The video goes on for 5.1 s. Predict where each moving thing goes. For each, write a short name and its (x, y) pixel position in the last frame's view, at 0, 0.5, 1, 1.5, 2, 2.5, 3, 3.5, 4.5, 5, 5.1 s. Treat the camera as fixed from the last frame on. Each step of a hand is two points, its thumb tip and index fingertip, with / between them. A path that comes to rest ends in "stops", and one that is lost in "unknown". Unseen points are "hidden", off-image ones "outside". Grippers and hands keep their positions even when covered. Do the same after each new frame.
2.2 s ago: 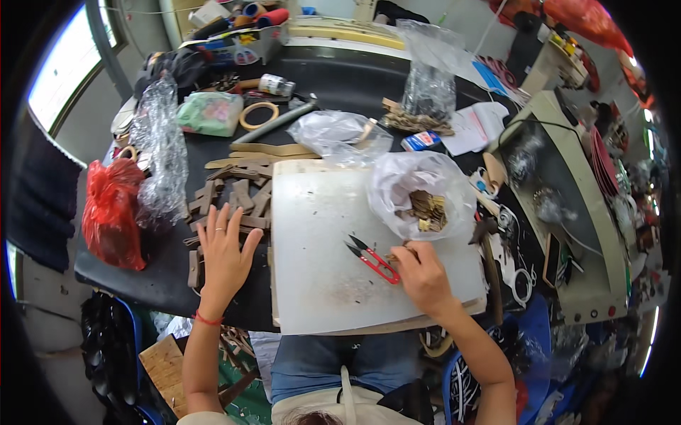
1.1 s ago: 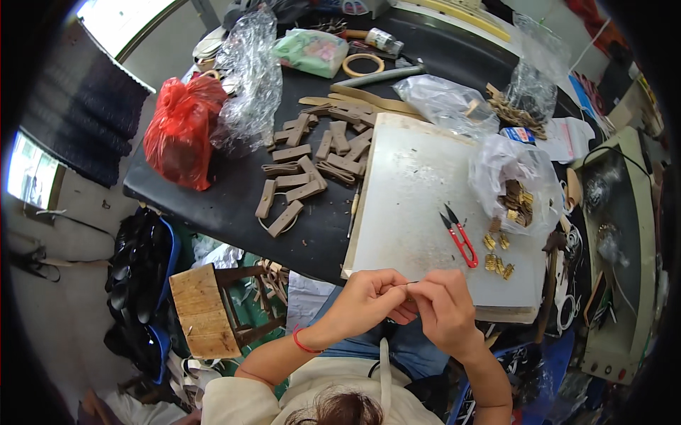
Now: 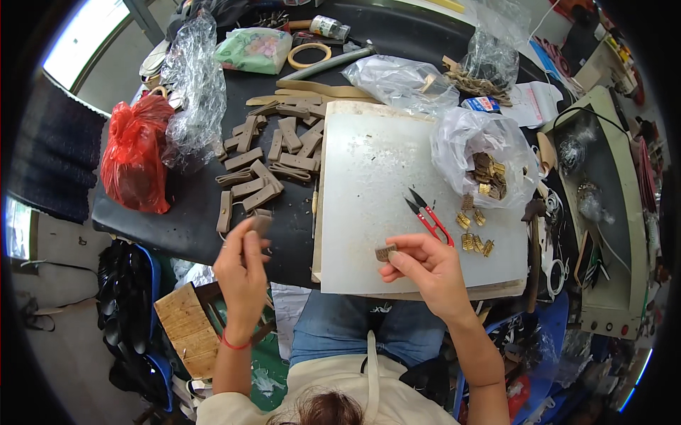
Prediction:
red thread snips: (430, 217) (430, 217) (430, 217) (430, 217) (430, 217) (425, 210) (417, 259) (399, 278) (468, 221) (459, 235) (459, 240)
folded brown strap bow: (260, 224) (404, 268) (399, 264) (399, 266) (405, 276) (363, 260) (370, 250) (380, 263) (189, 203) stops
small gold metal buckle: (385, 253) (403, 282) (399, 278) (400, 274) (405, 278) hidden hidden hidden hidden hidden hidden
left hand: (258, 235)/(259, 221) (388, 263)/(402, 256) (389, 269)/(395, 252) (397, 276)/(400, 250) (401, 284)/(404, 272) (357, 273)/(367, 249) (364, 261)/(366, 230) (375, 275)/(379, 247) (232, 182)/(215, 154) (302, 158)/(287, 137) (274, 137)/(263, 123)
right hand: (397, 257)/(386, 243) (414, 283)/(413, 274) (407, 281)/(407, 271) (412, 276)/(417, 254) (416, 281)/(414, 263) (426, 224)/(430, 206) (405, 269)/(415, 251) (398, 267)/(402, 273) (464, 221)/(467, 208) (446, 226)/(445, 214) (447, 226)/(445, 216)

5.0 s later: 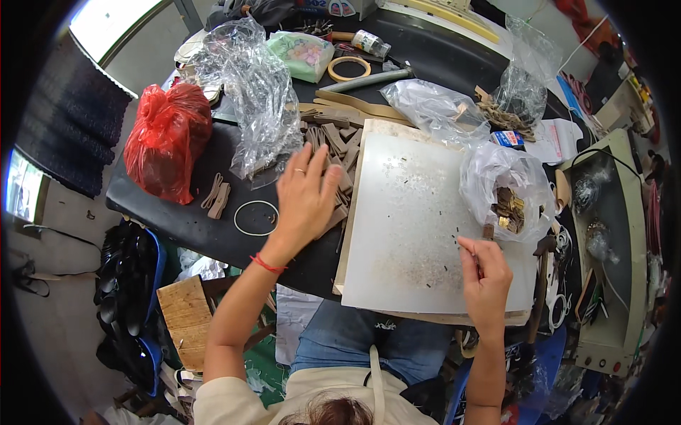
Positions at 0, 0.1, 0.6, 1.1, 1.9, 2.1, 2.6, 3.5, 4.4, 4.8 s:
red thread snips: (476, 263) (475, 268) (472, 275) (468, 283) (420, 335) (436, 314) (437, 309) (458, 288) (461, 309) (476, 301)
crumpled clear plastic wrap: (259, 104) (249, 92) (239, 76) stops
folded brown strap bow: hidden hidden hidden (258, 181) (258, 181) (258, 181) (337, 223) (413, 289) (416, 309) (418, 301)
small gold metal buckle: (459, 244) (459, 254) (449, 261) (433, 276) (399, 294) (411, 289) (398, 296) (414, 295) (419, 311) (420, 309)
left hand: (336, 171)/(322, 148) (310, 147)/(299, 132) (310, 120)/(303, 98) (378, 215)/(381, 192) (396, 294)/(402, 299) (293, 220)/(310, 208) (324, 238)/(333, 215) (408, 304)/(410, 282) (407, 306)/(413, 297) (413, 293)/(428, 281)
right hand: (464, 254)/(465, 242) (465, 254)/(464, 245) (456, 263)/(459, 255) (442, 276)/(443, 268) (414, 314)/(406, 292) (418, 294)/(417, 275) (403, 306)/(403, 291) (429, 287)/(430, 273) (424, 318)/(420, 298) (433, 313)/(431, 286)

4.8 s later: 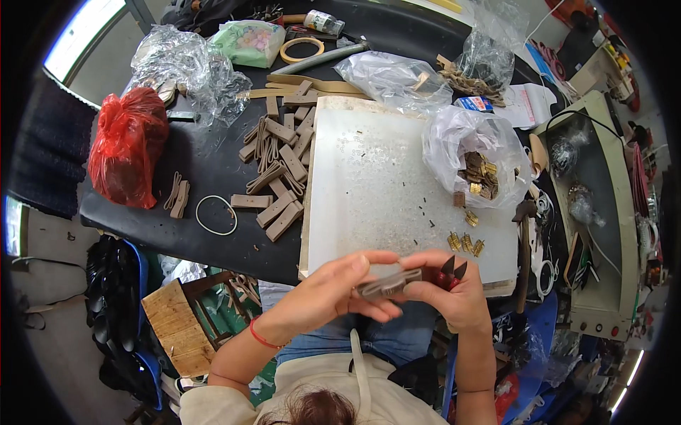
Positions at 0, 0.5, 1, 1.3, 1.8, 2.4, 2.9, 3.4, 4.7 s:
red thread snips: (450, 276) (403, 276) (395, 281) (402, 302) (469, 222) (444, 259) (411, 301) (424, 282) (435, 266)
folded brown strap bow: (387, 280) (375, 259) (376, 268) (379, 285) (277, 242) (189, 197) stops
folded brown strap bow: (251, 201) (251, 201) (251, 201) (251, 201) (251, 201) (251, 201) (251, 201) (253, 205) (382, 267)
small gold metal buckle: hidden hidden hidden hidden hidden (400, 269) (391, 273) (397, 261) (384, 275)
left hand: (379, 272)/(397, 258) (374, 274)/(383, 244) (376, 284)/(384, 255) (370, 296)/(380, 272) (211, 200)/(205, 177) (395, 262)/(400, 265) (380, 263)/(386, 270) (233, 210)/(234, 191) (377, 286)/(379, 257)
right hand: (406, 292)/(400, 263) (396, 284)/(408, 259) (396, 278)/(406, 282) (384, 290)/(389, 295) (476, 229)/(471, 208) (410, 278)/(408, 258) (407, 282)/(393, 258) (403, 265)/(401, 252) (394, 274)/(395, 248)

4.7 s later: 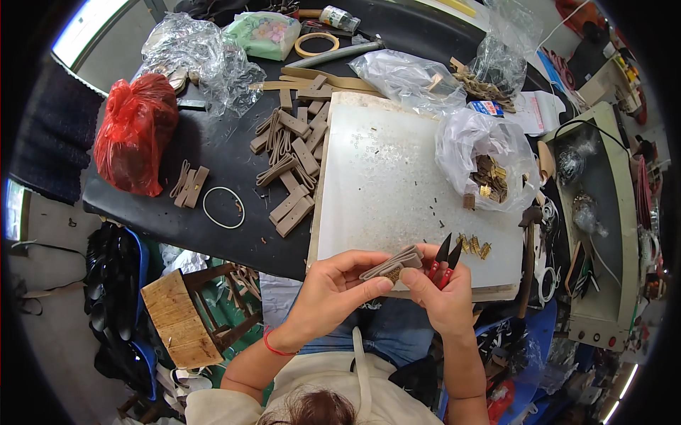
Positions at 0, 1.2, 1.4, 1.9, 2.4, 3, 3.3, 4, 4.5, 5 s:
red thread snips: (444, 266) (405, 323) (421, 315) (398, 280) (405, 286) (426, 290) (466, 245) (418, 303) (404, 315) (444, 272)
folded brown strap bow: (390, 265) (379, 262) (373, 256) (379, 270) (388, 275) (316, 248) (214, 188) (233, 194) stops
small gold metal buckle: (465, 244) (465, 244) (465, 244) (465, 244) (465, 244) (465, 244) (447, 257) (401, 286) (389, 284) (423, 249)
left hand: (386, 284)/(388, 255) (376, 265)/(388, 252) (372, 264)/(384, 243) (378, 282)/(391, 262) (394, 291)/(400, 269) (310, 259)/(320, 236) (206, 192)/(191, 172) (393, 277)/(396, 280) (383, 278)/(386, 281) (267, 178)/(261, 164)
right hand: (403, 272)/(405, 247) (399, 284)/(395, 264) (395, 300)/(402, 268) (397, 286)/(406, 273) (407, 285)/(414, 290) (413, 276)/(420, 270) (463, 247)/(466, 226) (415, 295)/(409, 273) (396, 300)/(394, 271) (420, 263)/(424, 243)

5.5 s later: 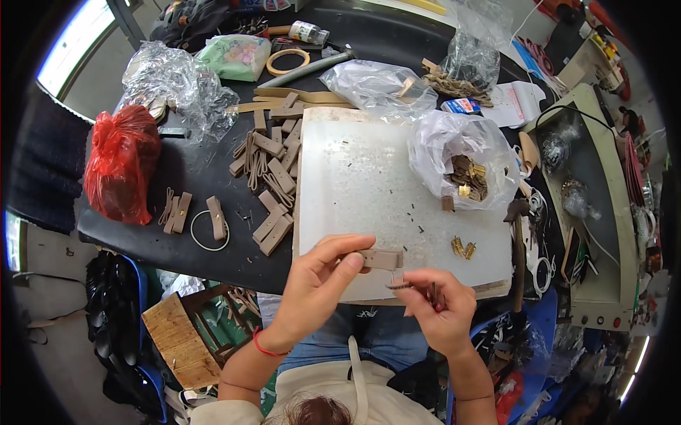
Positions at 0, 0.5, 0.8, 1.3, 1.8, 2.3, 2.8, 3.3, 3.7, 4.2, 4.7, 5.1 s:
red thread snips: (436, 296) (446, 291) (441, 278) (450, 271) (452, 271) (445, 267) (441, 268) (447, 273) (445, 270) (446, 268) (393, 283) (396, 283)
folded brown strap bow: (376, 259) (404, 266) (400, 267) (401, 270) (403, 278) (400, 277) (388, 280) (388, 279) (392, 285) (388, 287) (377, 270) (379, 278)
small gold metal buckle: (399, 285) (412, 279) (403, 277) (401, 276) (402, 280) (398, 278) (388, 279) (393, 285) (394, 291) hidden hidden hidden
left hand: (361, 257)/(370, 236) (392, 295)/(399, 260) (393, 291)/(397, 259) (396, 280)/(390, 245) (389, 285)/(399, 264) (396, 290)/(395, 258) (386, 296)/(386, 265) (382, 290)/(394, 259) (383, 296)/(394, 275) (380, 293)/(398, 274) (375, 285)/(383, 259) (378, 292)/(387, 267)
right hand: (400, 293)/(403, 277) (409, 283)/(416, 272) (405, 281)/(407, 271) (404, 280)/(415, 256) (407, 287)/(408, 252) (408, 277)/(407, 249) (406, 276)/(397, 258) (406, 286)/(397, 258) (405, 288)/(404, 271) (406, 273)/(408, 258) (392, 290)/(404, 277) (401, 284)/(407, 285)

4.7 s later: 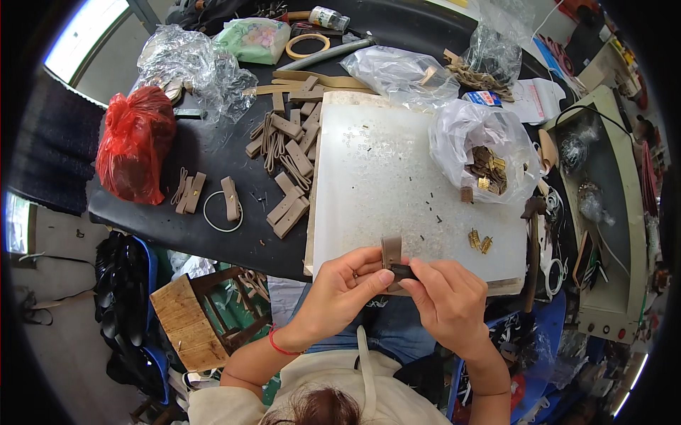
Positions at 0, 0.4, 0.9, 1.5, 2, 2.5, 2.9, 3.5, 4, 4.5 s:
red thread snips: (406, 272) (410, 273) (418, 287) (438, 260) (437, 275) (479, 242) (440, 249) (406, 302) (418, 276) (452, 286)
folded brown strap bow: (392, 258) (394, 267) (386, 268) (393, 271) (397, 268) (236, 190) (215, 180) stops
folded brown strap bow: (291, 218) (291, 218) (291, 218) (291, 218) (291, 218) (291, 218) (291, 218) (291, 218) (296, 210) (382, 201)
folded brown strap bow: (284, 207) (284, 207) (284, 207) (284, 207) (284, 207) (284, 207) (284, 207) (284, 207) (288, 199) (374, 186)
small gold metal buckle: (475, 239) (475, 239) (475, 239) (475, 239) (475, 239) (441, 251) (407, 262) (392, 278) (398, 257) (432, 261)
left hand: (389, 274)/(398, 248) (391, 281)/(402, 256) (382, 280)/(390, 262) (389, 284)/(397, 246) (388, 278)/(395, 250) (235, 202)/(231, 195) (373, 259)/(378, 240) (384, 273)/(388, 276) (290, 228)/(287, 217) (370, 215)/(372, 198)
right hand: (406, 280)/(418, 267) (415, 274)/(421, 276) (401, 293)/(417, 295) (421, 260)/(421, 237) (399, 284)/(408, 247) (475, 239)/(478, 227) (414, 256)/(413, 249) (408, 292)/(399, 266) (412, 270)/(404, 246) (436, 264)/(436, 252)

